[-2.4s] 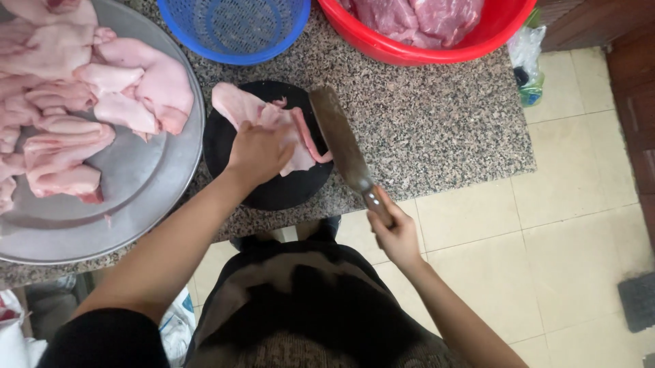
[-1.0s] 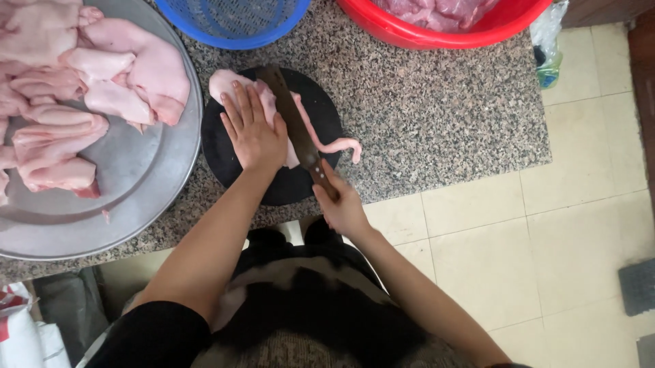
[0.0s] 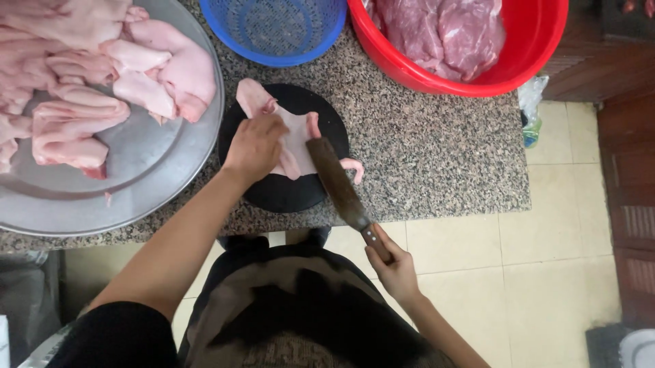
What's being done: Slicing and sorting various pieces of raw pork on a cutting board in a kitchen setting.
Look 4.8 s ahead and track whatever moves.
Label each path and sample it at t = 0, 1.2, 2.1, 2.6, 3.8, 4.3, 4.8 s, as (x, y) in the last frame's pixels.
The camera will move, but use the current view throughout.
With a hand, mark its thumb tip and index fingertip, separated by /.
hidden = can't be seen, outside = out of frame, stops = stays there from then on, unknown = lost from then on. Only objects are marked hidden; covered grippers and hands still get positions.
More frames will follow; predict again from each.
cleaver with wooden handle: (344, 194) (316, 160) (312, 155) (295, 124) (296, 128) (330, 167) (322, 160)
left hand: (277, 145)/(284, 133) (278, 114)/(261, 90) (276, 118)/(259, 92) (273, 120)/(258, 93) (267, 120)/(250, 94) (251, 130)/(227, 112) (296, 160)/(279, 126)
right hand: (365, 250)/(371, 223) (336, 210)/(343, 181) (328, 204)/(336, 178) (315, 174)/(319, 144) (321, 176)/(322, 146) (360, 214)/(360, 186) (346, 213)/(351, 185)

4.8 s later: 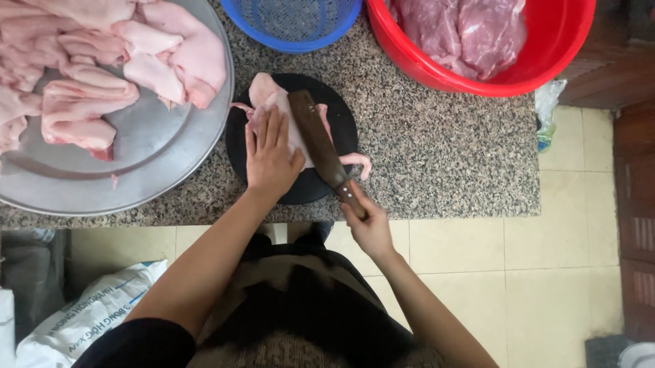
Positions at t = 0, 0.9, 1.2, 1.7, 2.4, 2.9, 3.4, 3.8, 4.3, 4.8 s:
cleaver with wooden handle: (324, 153) (310, 138) (304, 132) (319, 187) (334, 154) (318, 162) (309, 139) (320, 176) (334, 190) (319, 196)
pork skin piece with curly strip: (287, 121) (291, 122) (287, 121) (297, 119) (295, 125) (294, 123) (301, 126) (302, 120) (296, 123) (296, 119)
left hand: (297, 151)/(282, 115) (289, 146)/(281, 108) (287, 143)/(279, 107) (279, 142)/(275, 109) (285, 172)/(291, 160) (289, 144)/(280, 106) (287, 151)/(285, 112) (284, 151)/(287, 113) (292, 183)/(288, 165) (286, 181)/(282, 172)
right hand: (344, 208)/(352, 181) (321, 192)/(329, 164) (317, 188)/(325, 160) (335, 241)/(344, 214) (340, 215)/(355, 188) (325, 216)/(339, 191) (316, 195)/(330, 170) (328, 233)/(342, 208) (342, 249)/(357, 225) (330, 255)/(345, 230)

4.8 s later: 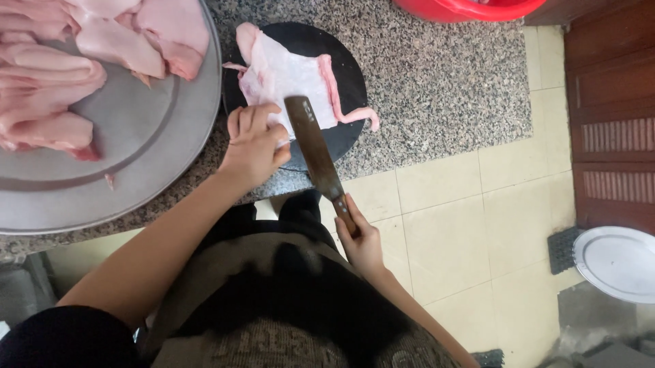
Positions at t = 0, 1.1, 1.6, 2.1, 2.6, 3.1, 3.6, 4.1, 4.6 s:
cleaver with wooden handle: (318, 164) (310, 175) (297, 141) (318, 176) (315, 128) (307, 107) (301, 99) (291, 82) (306, 129)
pork skin piece with curly strip: (287, 82) (283, 83) (279, 83) (282, 84) (279, 88) (284, 98) (280, 98) (281, 98) (286, 98)
left hand: (284, 153)/(279, 143) (258, 139)/(275, 114) (258, 138)/(261, 99) (247, 141)/(267, 127) (260, 93)/(243, 73) (260, 47)/(250, 45) (254, 49)/(251, 41) (251, 51)/(247, 56) (238, 58)/(235, 59)
right hand: (338, 221)/(349, 194) (327, 231)/(337, 204) (310, 204)/(324, 176) (332, 235)/(344, 209) (318, 192)/(334, 165) (321, 169)/(335, 140) (323, 158)/(330, 127) (314, 139)/(318, 108) (332, 184)/(334, 155)

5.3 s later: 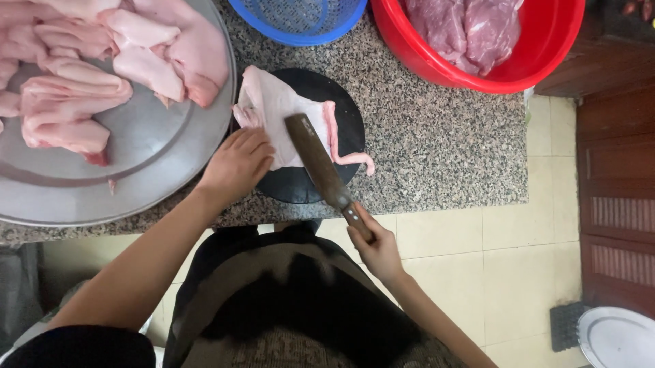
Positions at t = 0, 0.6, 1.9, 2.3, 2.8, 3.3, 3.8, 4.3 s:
cleaver with wooden handle: (325, 178) (296, 149) (311, 133) (303, 133) (300, 126) (291, 110) (311, 149) (440, 158)
pork skin piece with curly strip: (283, 118) (278, 120) (287, 128) (285, 131) (284, 130) (292, 124) (298, 120) (309, 135)
left hand: (271, 160)/(271, 151) (264, 158)/(265, 148) (268, 84)/(261, 88) (266, 82)/(257, 78) (267, 82)/(258, 81) (259, 78)/(252, 81) (251, 83)/(247, 67) (308, 120)/(297, 105)
right hand: (349, 230)/(355, 203) (311, 206)/(322, 179) (327, 192)/(339, 161) (322, 189)/(330, 160) (319, 181)/(327, 152) (305, 166)/(315, 136) (333, 204)/(342, 178) (418, 218)/(442, 197)

